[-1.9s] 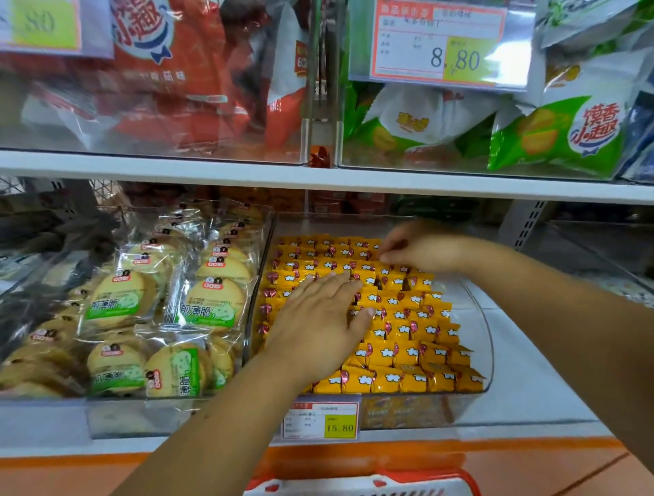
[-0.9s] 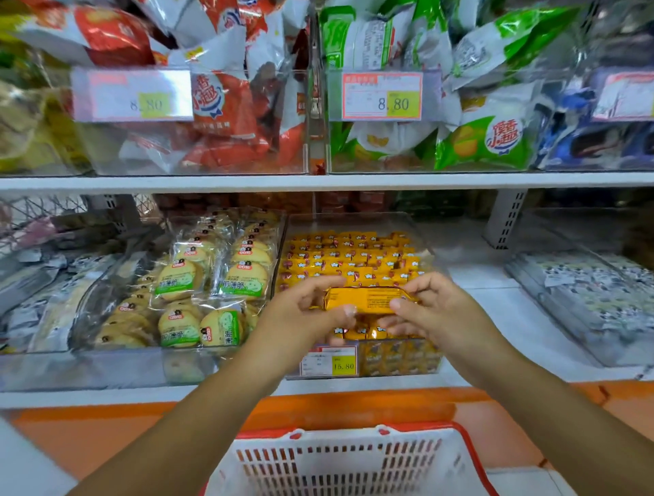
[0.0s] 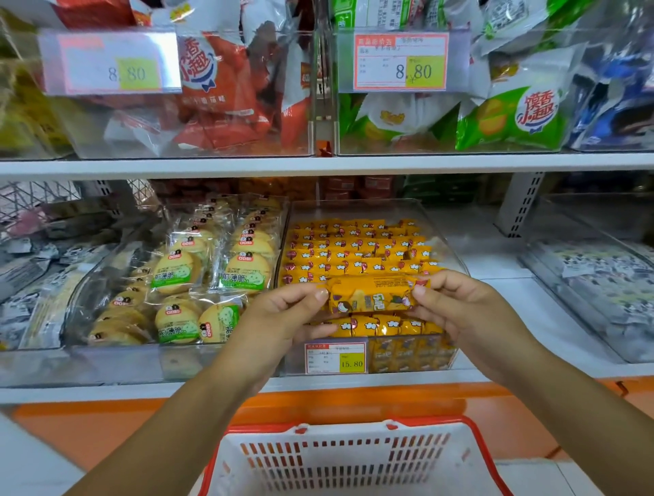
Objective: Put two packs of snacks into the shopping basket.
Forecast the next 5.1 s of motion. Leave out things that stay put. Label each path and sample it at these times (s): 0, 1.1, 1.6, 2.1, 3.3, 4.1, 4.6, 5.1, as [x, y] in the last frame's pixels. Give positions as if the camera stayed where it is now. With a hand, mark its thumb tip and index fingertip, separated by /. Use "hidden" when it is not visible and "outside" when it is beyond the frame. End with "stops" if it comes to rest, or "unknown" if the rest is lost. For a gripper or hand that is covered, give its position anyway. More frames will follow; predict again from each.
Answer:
small orange wrapped snack bar: [371, 295] [365, 296] [369, 298] [371, 299] [415, 242] [392, 242] hidden hidden
left hand: [323, 296]/[337, 287] [320, 298]/[325, 287] [321, 296]/[318, 302] [323, 291]/[331, 286] [359, 270]/[359, 250] [363, 267]/[351, 246] [364, 274]/[352, 250] [366, 275]/[347, 251]
right hand: [410, 288]/[409, 298] [412, 303]/[398, 284] [408, 296]/[406, 300] [411, 289]/[405, 287] [430, 241]/[432, 231] [388, 242]/[384, 227] [372, 234]/[374, 238] [362, 240]/[361, 244]

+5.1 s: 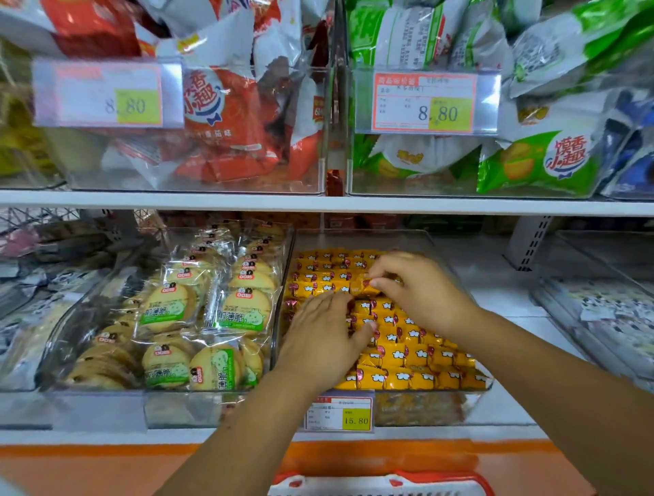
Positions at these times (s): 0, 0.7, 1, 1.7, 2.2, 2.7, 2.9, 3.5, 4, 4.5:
small orange wrapped snack bar: [365, 285] [380, 347] [374, 350] [376, 359] [375, 357] [372, 358] [375, 355] [371, 355] [371, 356] [377, 358]
left hand: [374, 317]/[354, 286] [349, 363]/[341, 323] [318, 356]/[330, 339] [319, 351]/[324, 358] [332, 371]/[328, 346] [320, 359]/[325, 354] [320, 368]/[321, 343] [312, 349]/[314, 356] [322, 349]/[328, 335] [323, 353]/[330, 370]
right hand: [370, 277]/[369, 280] [416, 352]/[422, 337] [425, 354]/[412, 336] [427, 356]/[435, 361] [418, 376]/[414, 349] [421, 360]/[410, 342] [427, 377]/[410, 333] [421, 359]/[428, 369] [419, 360]/[410, 349] [427, 347]/[410, 351]

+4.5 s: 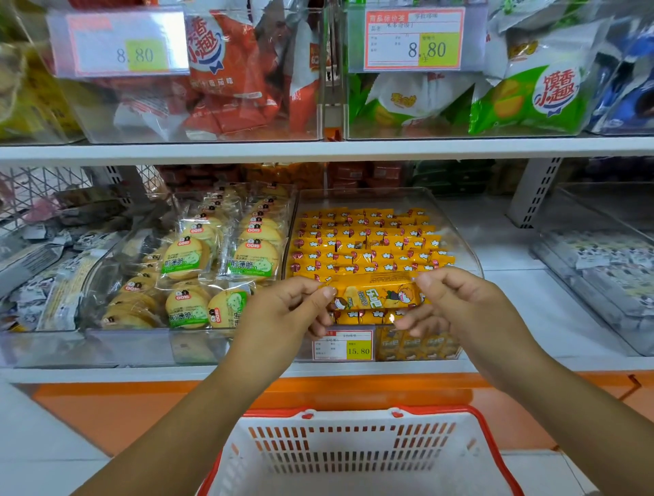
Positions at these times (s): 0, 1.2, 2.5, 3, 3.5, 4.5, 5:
small orange wrapped snack bar: [375, 292] [373, 241] hidden hidden hidden hidden hidden
small orange wrapped snack bar: hidden hidden [368, 275] [369, 286] [363, 288] [367, 287] [367, 282]
left hand: [326, 291]/[333, 305] [365, 272]/[353, 244] [339, 293]/[335, 256] [321, 290]/[325, 281] [313, 289]/[327, 285] [316, 293]/[324, 280] [319, 298]/[320, 287]
right hand: [419, 279]/[405, 287] [377, 242]/[372, 242] [405, 273]/[410, 272] [410, 285]/[401, 275] [409, 290]/[405, 281] [415, 290]/[404, 275] [410, 293]/[402, 270]

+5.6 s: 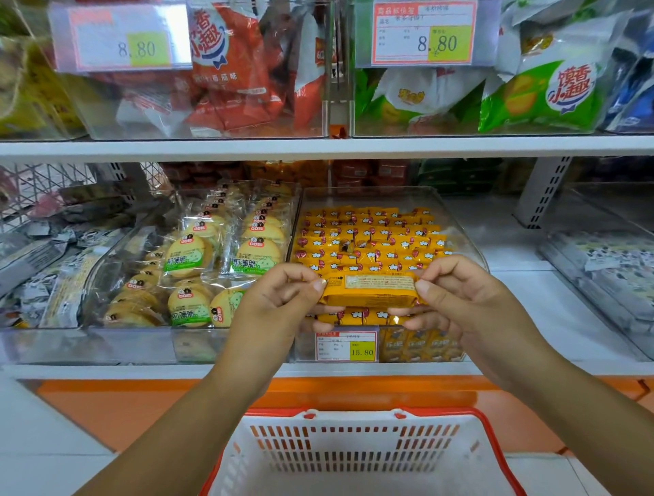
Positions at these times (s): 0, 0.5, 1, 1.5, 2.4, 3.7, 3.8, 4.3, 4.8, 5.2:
small orange wrapped snack bar: [370, 288] [371, 285] [375, 292] [366, 221] hidden hidden hidden hidden hidden hidden
small orange wrapped snack bar: hidden hidden hidden hidden [333, 247] [377, 284] [376, 285] [371, 286] stops
left hand: [320, 284]/[320, 280] [324, 293]/[330, 280] [333, 285]/[336, 302] [296, 262]/[291, 249] [296, 262]/[293, 250] [327, 292]/[334, 277] [328, 294]/[336, 271] [320, 283]/[319, 295] [333, 293]/[326, 272] [318, 289]/[325, 275]
right hand: [417, 284]/[418, 282] [417, 289]/[409, 275] [406, 281]/[408, 278] [371, 209]/[372, 195] [329, 237]/[332, 240] [416, 282]/[412, 279] [416, 285]/[409, 279] [415, 287]/[423, 291] [407, 300]/[407, 280] [420, 288]/[405, 274]

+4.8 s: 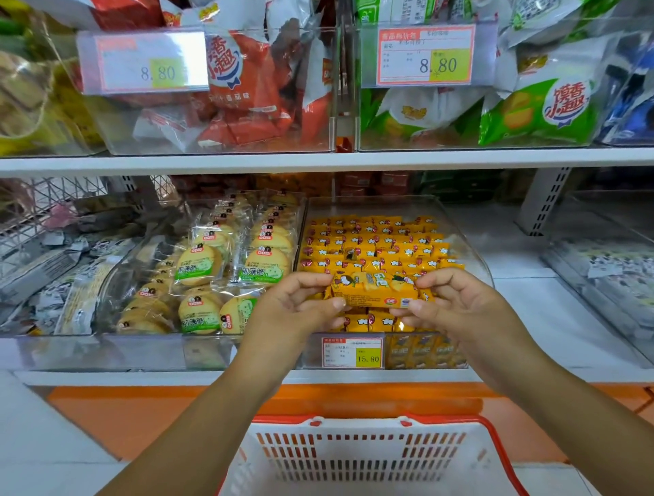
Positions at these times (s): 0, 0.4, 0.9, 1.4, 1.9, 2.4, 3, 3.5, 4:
small orange wrapped snack bar: [375, 289] [377, 290] [374, 290] [375, 295] [374, 295] [380, 299] [372, 223] [352, 256] hidden
left hand: [340, 300]/[333, 280] [324, 297]/[332, 282] [324, 291]/[325, 300] [325, 291]/[332, 282] [326, 297]/[333, 284] [338, 302]/[345, 295] [304, 266]/[295, 245] stops
right hand: [412, 307]/[412, 287] [424, 296]/[410, 282] [418, 296]/[427, 304] [417, 287]/[419, 288] [414, 296]/[407, 285] [420, 287]/[422, 294] [378, 222]/[386, 206] [350, 251]/[350, 249] [313, 251]/[315, 249]

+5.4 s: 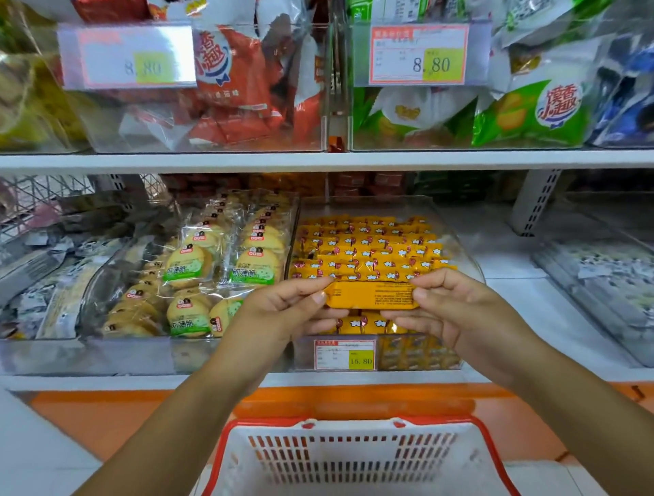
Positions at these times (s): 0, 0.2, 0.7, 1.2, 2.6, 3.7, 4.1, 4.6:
small orange wrapped snack bar: [370, 295] [370, 292] [367, 293] [370, 294] [369, 294] [370, 305] [374, 253] [330, 241]
left hand: [321, 299]/[331, 276] [319, 304]/[329, 278] [317, 288]/[317, 281] [321, 299]/[326, 289] [327, 303]/[328, 280] [326, 301]/[321, 303] [305, 276]/[300, 249] [294, 274]/[286, 256]
right hand: [416, 299]/[405, 287] [419, 304]/[402, 281] [414, 294]/[423, 287] [415, 298]/[406, 285] [405, 305]/[405, 286] [410, 299]/[414, 300] [393, 246]/[401, 236] [329, 237]/[328, 226]

